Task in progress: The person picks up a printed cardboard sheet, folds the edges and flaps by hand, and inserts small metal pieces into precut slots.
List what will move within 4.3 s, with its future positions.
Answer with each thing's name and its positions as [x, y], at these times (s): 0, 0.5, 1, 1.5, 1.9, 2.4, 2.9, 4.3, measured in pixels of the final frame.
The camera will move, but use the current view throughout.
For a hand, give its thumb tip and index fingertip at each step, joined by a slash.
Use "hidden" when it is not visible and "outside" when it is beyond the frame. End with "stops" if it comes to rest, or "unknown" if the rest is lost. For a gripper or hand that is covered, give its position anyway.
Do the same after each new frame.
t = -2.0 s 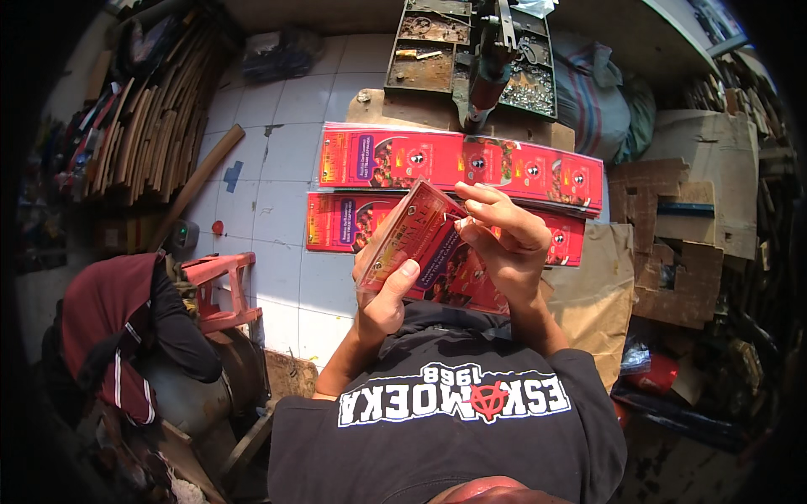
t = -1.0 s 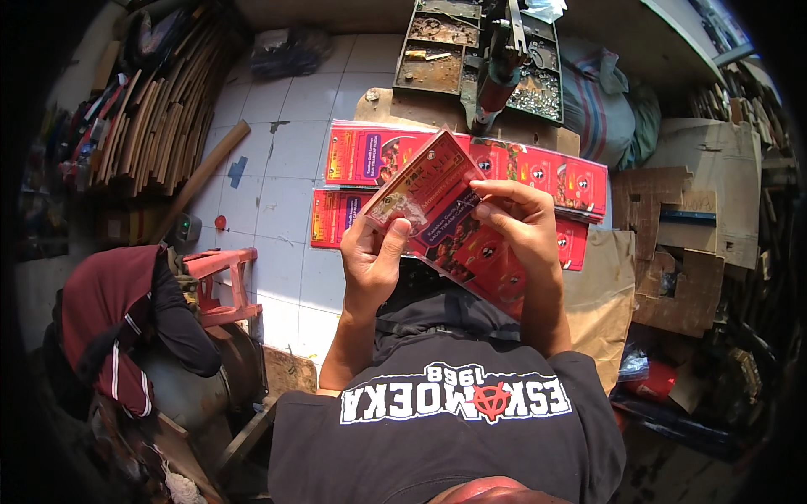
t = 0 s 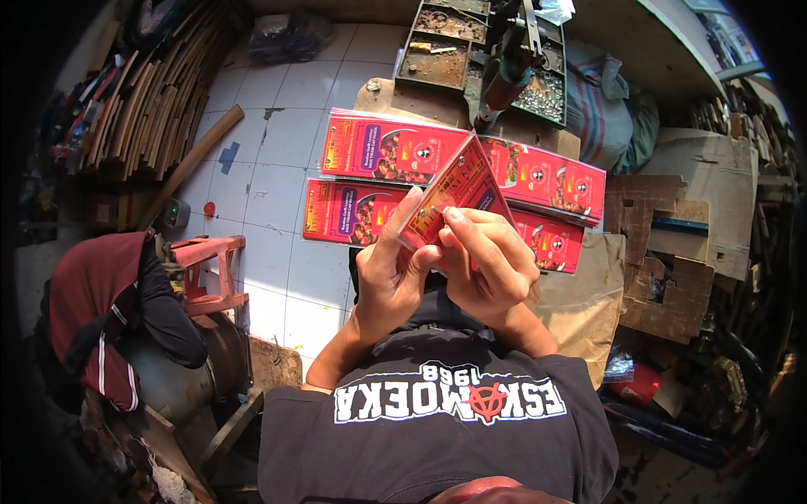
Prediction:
red printed cardboard sheet: [467, 198] [473, 209] [470, 214] [467, 210] [467, 210] [470, 208] [471, 204] [478, 199]
small metal wire piece: [434, 221] [437, 231] [440, 241] hidden hidden hidden hidden hidden
left hand: [436, 248]/[411, 191] [440, 259]/[421, 205] [433, 264]/[417, 211] [417, 249]/[407, 205] [417, 250]/[407, 205] [426, 247]/[416, 200] [423, 237]/[420, 201] [429, 232]/[418, 192]
right hand: [442, 234]/[452, 213] [454, 254]/[449, 237] [437, 263]/[436, 243] [439, 245]/[445, 229] [438, 245]/[439, 229] [441, 246]/[444, 230] [445, 237]/[449, 223] [448, 228]/[453, 209]

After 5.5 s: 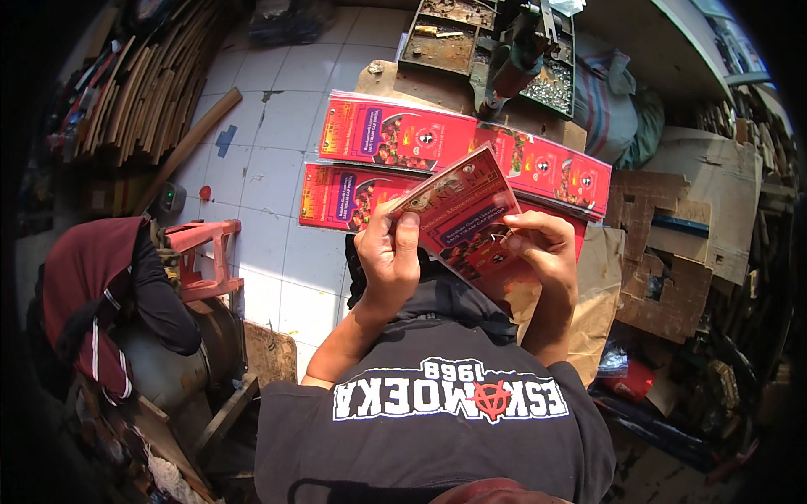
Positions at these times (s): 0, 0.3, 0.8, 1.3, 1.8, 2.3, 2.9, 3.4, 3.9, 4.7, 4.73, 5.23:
red printed cardboard sheet: [470, 227] [487, 218] [481, 215] [475, 223] [481, 220] [490, 260] [476, 227] stops
small metal wire piece: [501, 236] [519, 210] [506, 207] [492, 204] [507, 197] [509, 201] [513, 209] [493, 173] [492, 177] [497, 184] stops
left hand: [409, 212]/[414, 199] [407, 201]/[414, 201] [414, 203]/[411, 164] [401, 188]/[409, 165] [406, 204]/[431, 180] [455, 228]/[463, 207] [447, 188]/[447, 161] [457, 199]/[452, 170] [459, 203]/[454, 172] [460, 208]/[458, 177] stops
right hand: [511, 239]/[509, 213] [520, 220]/[521, 194] [515, 206]/[510, 181] [505, 211]/[503, 187] [517, 209]/[512, 184] [474, 228]/[450, 215] [522, 218]/[538, 186] [499, 189]/[515, 167] [501, 191]/[517, 176] [503, 198]/[519, 182] [503, 198]/[519, 183] [499, 202]/[517, 191]

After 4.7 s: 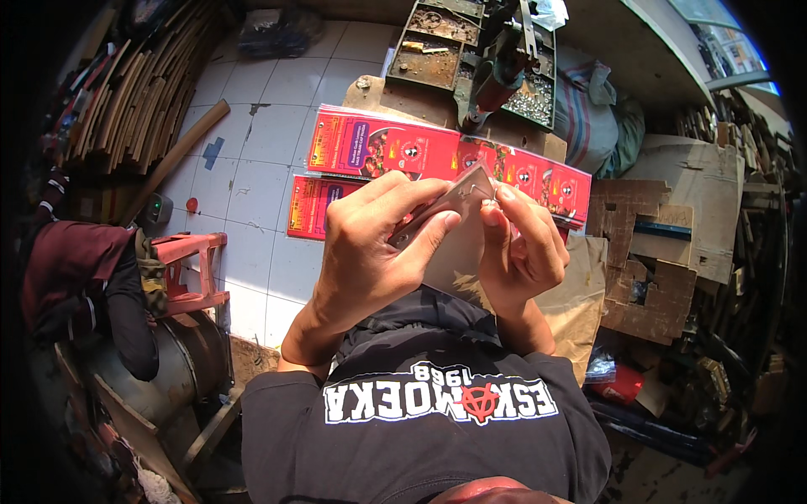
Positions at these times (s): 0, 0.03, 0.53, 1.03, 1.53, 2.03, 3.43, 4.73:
red printed cardboard sheet: [459, 233] [459, 233] [458, 234] [460, 232] [452, 221] [453, 240] [493, 238] [485, 233]
small metal wire piece: [480, 193] [480, 193] [479, 196] [481, 200] [480, 200] [480, 200] [504, 236] [515, 209]
left hand: [446, 216]/[444, 186] [446, 216]/[444, 186] [448, 221]/[444, 189] [449, 223]/[445, 187] [447, 229]/[446, 192] [440, 222]/[440, 186] [436, 203]/[436, 201] [443, 214]/[438, 207]
right hand: [487, 206]/[501, 191] [487, 206]/[502, 191] [482, 210]/[500, 198] [484, 217]/[496, 204] [472, 225]/[473, 214] [491, 215]/[500, 192] [517, 248]/[514, 228] [518, 222]/[535, 203]

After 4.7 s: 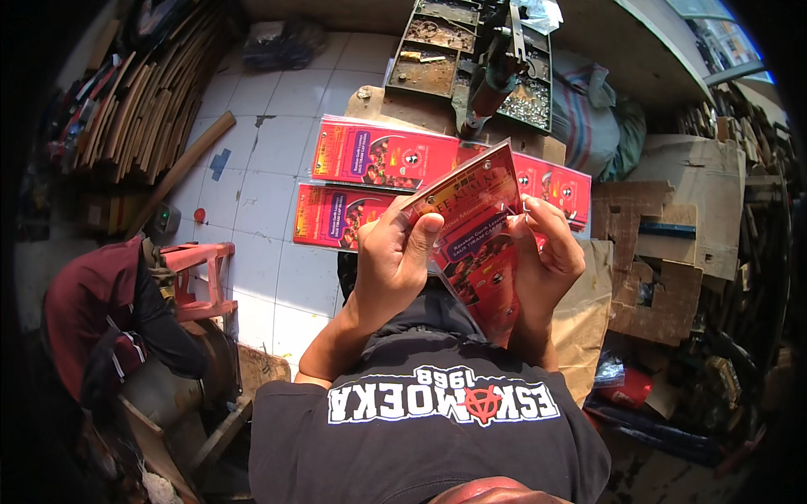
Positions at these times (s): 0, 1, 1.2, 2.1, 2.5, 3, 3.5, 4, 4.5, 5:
red printed cardboard sheet: [479, 233] [475, 211] [477, 209] [476, 205] [461, 235] [456, 246] [466, 227] [480, 238] [497, 242] [473, 245]
small metal wire piece: [509, 209] [468, 223] [471, 221] [482, 212] [486, 208] [468, 223] [444, 243] [464, 241] [479, 240] [492, 240]
left hand: [436, 216]/[433, 209] [447, 241]/[452, 214] [448, 243]/[449, 223] [443, 241]/[443, 226] [403, 214]/[405, 180] [396, 221]/[409, 217] [413, 253]/[410, 239] [428, 276]/[424, 258] [443, 269]/[437, 234] [414, 214]/[414, 208]
right hand: [513, 222]/[529, 202] [465, 228]/[478, 212] [467, 234]/[475, 218] [457, 245]/[450, 227] [492, 223]/[502, 200] [485, 236]/[496, 218] [449, 255]/[455, 238] [456, 277]/[461, 265] [468, 277]/[466, 263] [499, 250]/[507, 222]

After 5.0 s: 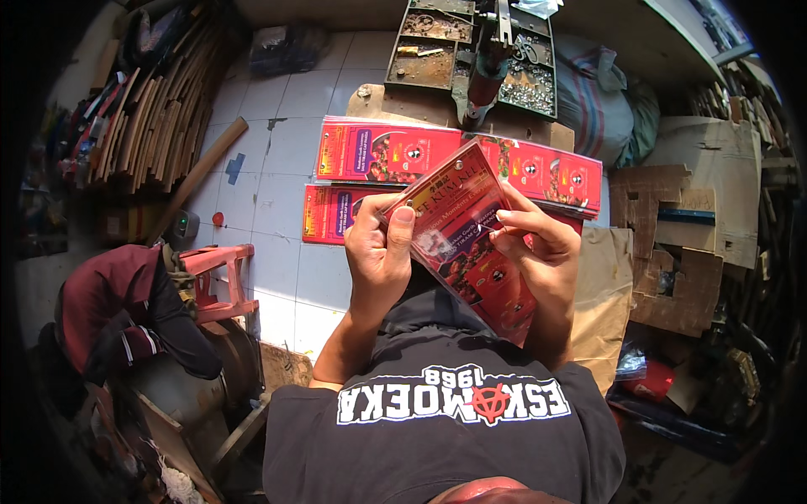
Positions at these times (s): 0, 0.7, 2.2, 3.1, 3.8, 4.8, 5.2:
red printed cardboard sheet: [469, 237] [517, 229] [468, 252] [519, 233] [492, 212] [469, 215] [467, 212]
small metal wire piece: [489, 231] hidden hidden hidden [519, 192] [503, 194] [495, 190]
left hand: [406, 208]/[407, 203] [473, 232]/[456, 200] [447, 253]/[426, 257] [278, 162]/[263, 156] [390, 216]/[428, 188] [391, 189]/[409, 191] [412, 201]/[411, 182]
right hand: [498, 241]/[503, 212] [521, 200]/[501, 181] [475, 234]/[458, 217] [523, 213]/[506, 191] [532, 197]/[528, 174] [510, 204]/[513, 180] [504, 200]/[506, 176]

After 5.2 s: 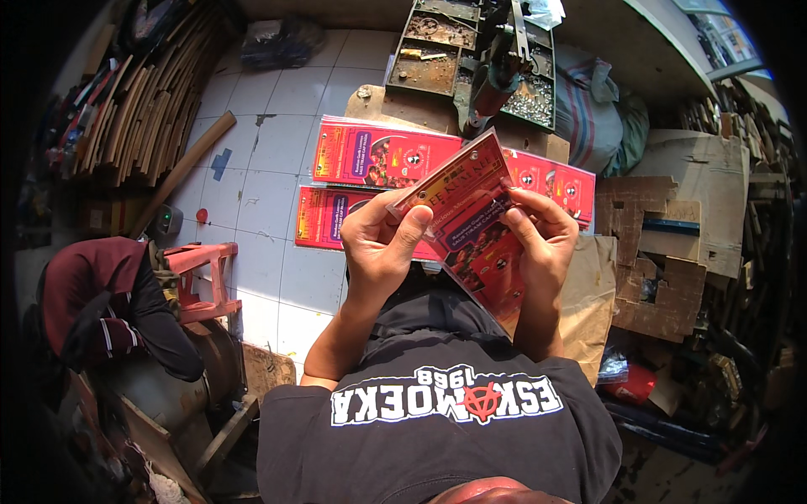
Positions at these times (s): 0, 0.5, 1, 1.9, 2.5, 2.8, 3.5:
red printed cardboard sheet: [477, 224] [477, 224] [467, 190] [477, 203] [475, 201] [471, 201] [437, 232]
small metal wire piece: [502, 203] [503, 203] [456, 206] hidden hidden hidden hidden
left hand: [425, 212]/[424, 192] [434, 217]/[433, 200] [433, 222]/[422, 190] [434, 242]/[417, 192] [433, 241]/[415, 190] [428, 238]/[411, 190] [362, 209]/[363, 192]
right hand: [511, 213]/[514, 190] [510, 212]/[515, 190] [456, 217]/[468, 194] [446, 240]/[450, 221] [443, 237]/[455, 221] [437, 241]/[442, 225] [492, 225]/[498, 201]

